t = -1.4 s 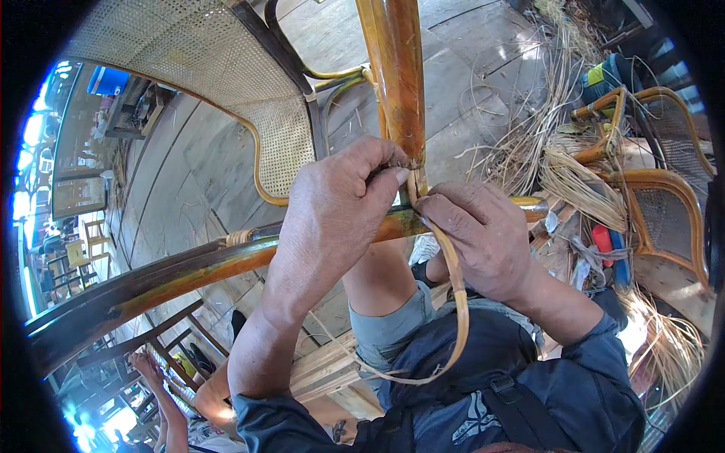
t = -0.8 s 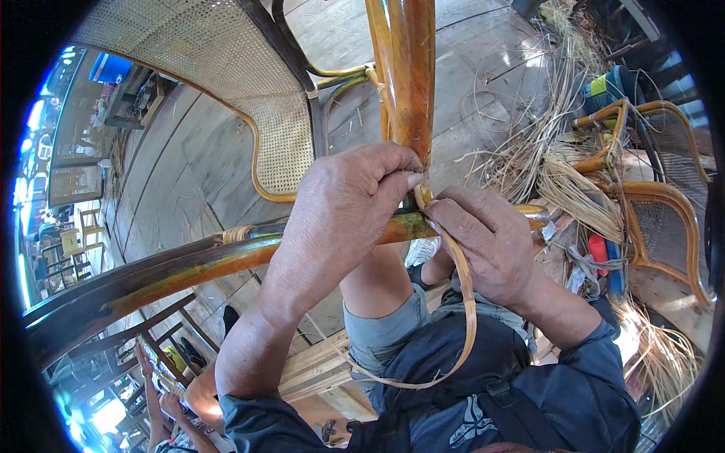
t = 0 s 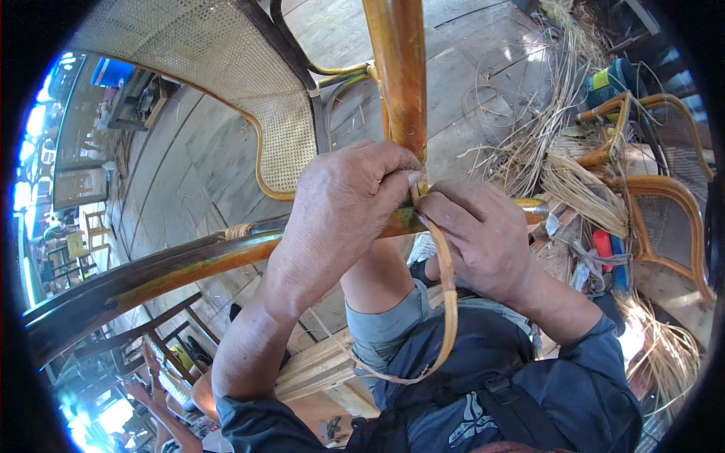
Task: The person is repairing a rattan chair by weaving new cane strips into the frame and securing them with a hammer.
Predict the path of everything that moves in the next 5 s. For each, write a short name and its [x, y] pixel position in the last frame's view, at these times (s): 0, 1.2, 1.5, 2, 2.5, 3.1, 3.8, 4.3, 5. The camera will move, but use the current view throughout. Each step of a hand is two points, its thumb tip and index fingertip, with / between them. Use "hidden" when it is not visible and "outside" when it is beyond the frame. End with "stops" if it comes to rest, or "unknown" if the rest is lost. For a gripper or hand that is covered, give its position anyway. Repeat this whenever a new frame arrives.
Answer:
rattan chair with woven cane back: [402, 125] [385, 124] [400, 130] [401, 131] [406, 133] [401, 132] [402, 129] [405, 130] [402, 136]
metal hammer: hidden hidden [557, 278] [487, 213] [517, 216] [466, 217] [463, 218] [482, 215] [460, 217]
cane strip: [450, 297] [376, 288] [407, 307] [414, 301] [420, 300] [412, 300] [404, 305] stops
left hand: [406, 177]/[404, 166] [369, 172]/[371, 159] [392, 180]/[390, 165] [400, 180]/[400, 166] [406, 183]/[404, 170] [405, 179]/[399, 167] [401, 177]/[400, 167] [388, 176]/[389, 156] [390, 240]/[377, 191]
right hand: [427, 242]/[426, 205] [525, 307]/[531, 302] [546, 289]/[546, 282] [519, 309]/[508, 274] [505, 299]/[505, 264] [496, 289]/[489, 266] [490, 287]/[494, 271] [498, 285]/[501, 269] [488, 283]/[482, 266]

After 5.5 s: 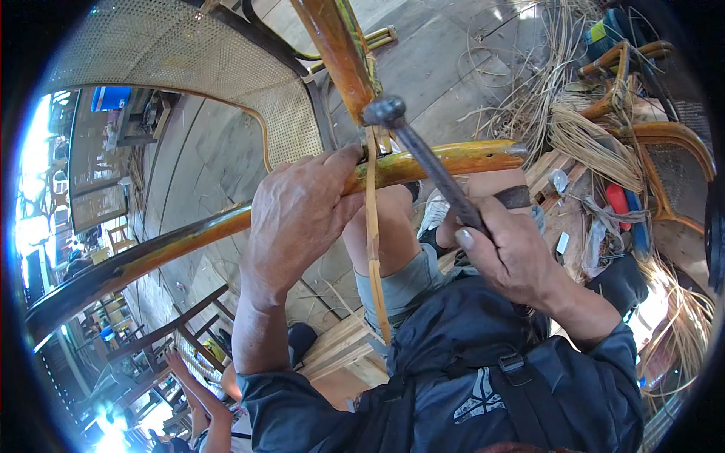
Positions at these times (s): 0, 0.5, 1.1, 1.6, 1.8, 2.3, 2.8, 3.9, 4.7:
rattan chair with woven cane back: [357, 102] [358, 103] [360, 103] [379, 96] [388, 90] [379, 94] [346, 82] [359, 103] [334, 75]
metal hammer: [436, 172] [427, 180] [481, 173] [481, 179] [491, 180] [478, 184] [543, 270] [550, 289] [553, 242]
left hand: [369, 196]/[356, 154] [370, 198]/[356, 153] [327, 259]/[333, 211] [364, 192]/[374, 153] [366, 187]/[374, 143] [352, 195]/[378, 147] [331, 185]/[350, 133] [340, 195]/[356, 154] [316, 192]/[345, 139]
right hand: [464, 242]/[466, 222] [457, 242]/[462, 217] [486, 237]/[486, 221] [481, 232]/[483, 223] [483, 233]/[483, 226] [479, 235]/[484, 229] [540, 282]/[545, 283] [556, 302]/[562, 294] [535, 285]/[540, 282]

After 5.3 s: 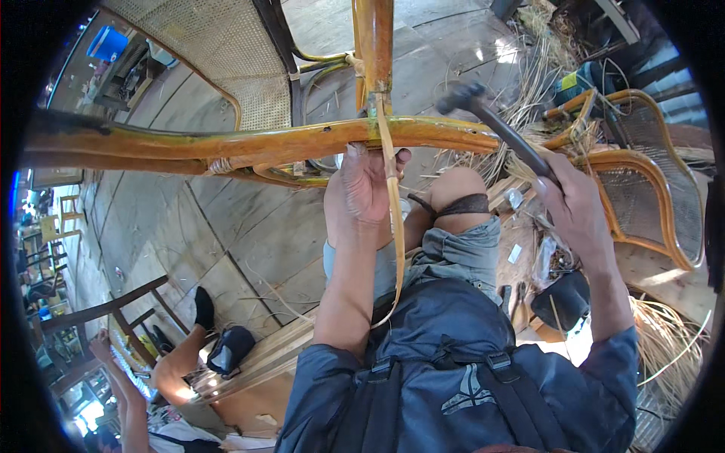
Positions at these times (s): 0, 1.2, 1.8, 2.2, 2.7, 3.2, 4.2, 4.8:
metal hammer: [512, 138] [469, 117] [452, 139] [460, 138] [499, 275] [506, 288] stops
cane strip: [395, 210] [395, 210] [395, 210] [395, 210] [395, 210] [350, 206] hidden [402, 145]
metal snips: hidden hidden hidden hidden hidden [494, 342] hidden [523, 295]
left hand: [345, 147]/[367, 125] [352, 146]/[364, 130] [348, 148]/[368, 133] [340, 154]/[362, 135] [301, 204]/[349, 181] [335, 215]/[338, 217] [330, 162]/[330, 170] [370, 139]/[369, 129]
right hand: [535, 184]/[538, 163] [488, 176]/[497, 175] [475, 181]/[485, 185] [486, 179]/[490, 187] [494, 289]/[499, 290] [510, 309]/[514, 307] [484, 334]/[489, 328] [522, 315]/[520, 314]

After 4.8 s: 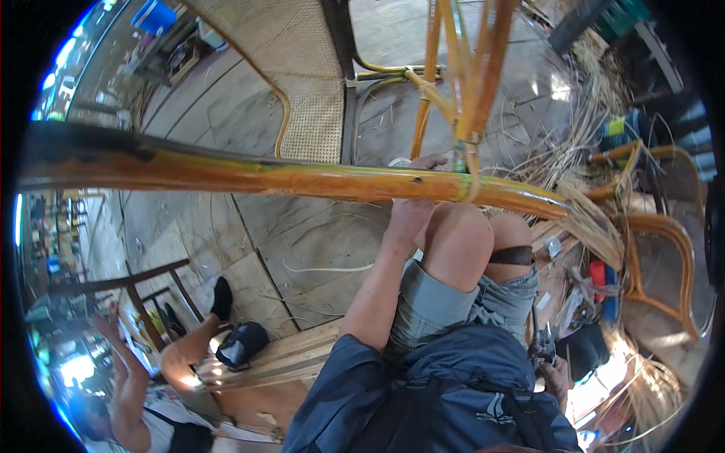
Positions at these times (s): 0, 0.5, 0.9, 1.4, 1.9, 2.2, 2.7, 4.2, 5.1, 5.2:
cane strip: [472, 190] [492, 184] [448, 269] [468, 293] stops
cane strip: hidden hidden hidden [339, 385] [496, 357] [491, 345] [489, 306] stops
metal snips: [545, 343] [546, 330] [482, 324] [462, 346] [521, 339] [527, 344] stops
dark pincers: [539, 345] [539, 345] [539, 345] [539, 345] [539, 345] [539, 345] [539, 345] [531, 344] [535, 313] [539, 307]
small silver strip of nails: [543, 302] [543, 302] [543, 302] [543, 302] [543, 302] [543, 302] [535, 292] [540, 292] [538, 282] [541, 285]
left hand: [438, 174]/[438, 163] [446, 146]/[446, 140] [421, 319]/[420, 318] [411, 356]/[418, 354] [487, 372]/[493, 355] [536, 310]/[548, 292] [541, 293]/[538, 284] [545, 288]/[541, 288] [549, 275]/[542, 279] [550, 277]/[543, 280]
right hand: [540, 362]/[538, 360] [539, 348]/[535, 335] [490, 342]/[494, 315] [474, 346]/[476, 317] [511, 340]/[522, 337] [536, 320]/[539, 319] [533, 302]/[537, 301] [535, 349]/[536, 344] [531, 327]/[530, 324] [536, 323]/[537, 318]

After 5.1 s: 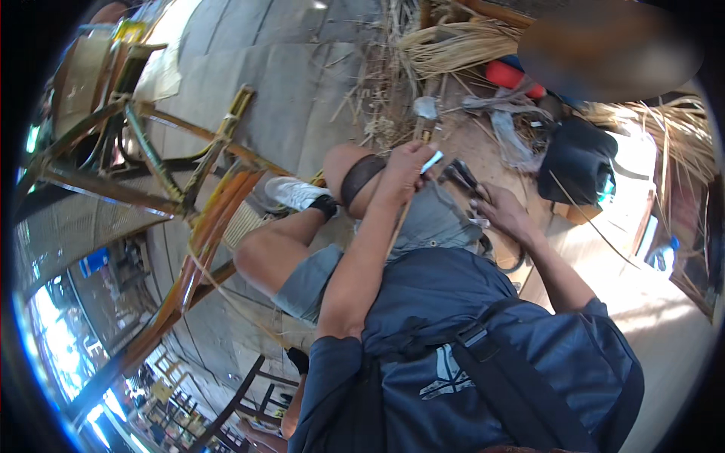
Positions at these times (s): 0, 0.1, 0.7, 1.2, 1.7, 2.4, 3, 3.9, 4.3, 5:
cane strip: [398, 226] [401, 226] [403, 228] [403, 225] [412, 222] [376, 193] [329, 156] [281, 387] [258, 378] [253, 358]
dark pincers: [472, 185] [472, 174] [464, 173] [464, 173] [500, 173] [500, 178] [355, 182] [277, 308] [238, 379] hidden
small silver strip of nails: [431, 162] [436, 162] [435, 159] [437, 159] [454, 164] hidden hidden hidden hidden hidden
left hand: [437, 145]/[438, 153] [439, 145]/[439, 154] [437, 142]/[437, 150] [441, 142]/[440, 151] [458, 144]/[457, 153] [486, 163]/[479, 163] [329, 171]/[332, 154] [274, 353]/[253, 352] [182, 342]/[177, 331] [226, 301]/[220, 296]
right hand: [475, 203]/[477, 198] [478, 193]/[480, 185] [472, 188]/[472, 178] [469, 192]/[470, 182] [500, 182]/[507, 172] [502, 175]/[500, 170] [380, 149]/[371, 126] [323, 335]/[314, 321] [192, 307]/[170, 269] [216, 270]/[189, 274]

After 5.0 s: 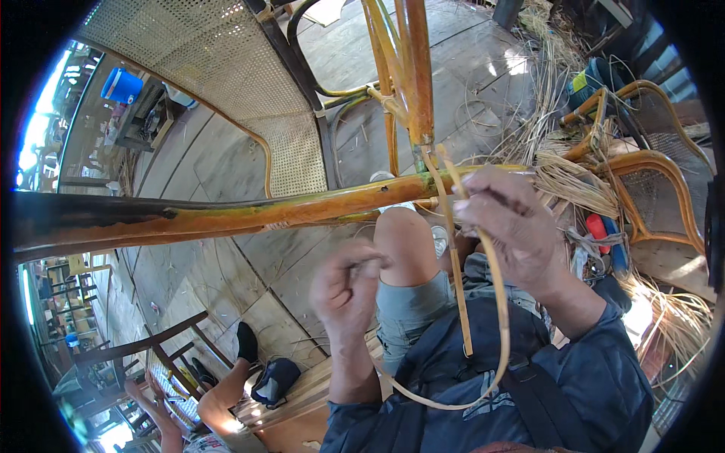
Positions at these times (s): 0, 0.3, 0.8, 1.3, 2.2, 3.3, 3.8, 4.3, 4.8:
rattan chair with woven cane back: [419, 125] [419, 125] [419, 125] [419, 125] [425, 121] [419, 117] [422, 115] [421, 121] [428, 103]
metal hammer: hidden hidden hidden hidden hidden hidden [543, 287] [618, 194] [460, 146]
cane strip: [504, 345] [461, 326] [462, 320] [432, 303] [434, 302] [408, 280] [363, 257] [422, 296] [446, 295]
left hand: [372, 258]/[370, 249] [367, 194]/[367, 187] [400, 148]/[403, 140] [411, 155]/[410, 144] [423, 155]/[424, 146] [418, 161]/[423, 151] [395, 149]/[403, 139] [423, 166]/[424, 148] [426, 165]/[429, 149]
right hand: [468, 226]/[465, 207] [442, 224]/[431, 203] [444, 229]/[434, 208] [438, 232]/[426, 200] [439, 219]/[426, 193] [581, 193]/[583, 178] [536, 289]/[539, 291] [613, 230]/[605, 217] [523, 200]/[535, 199]

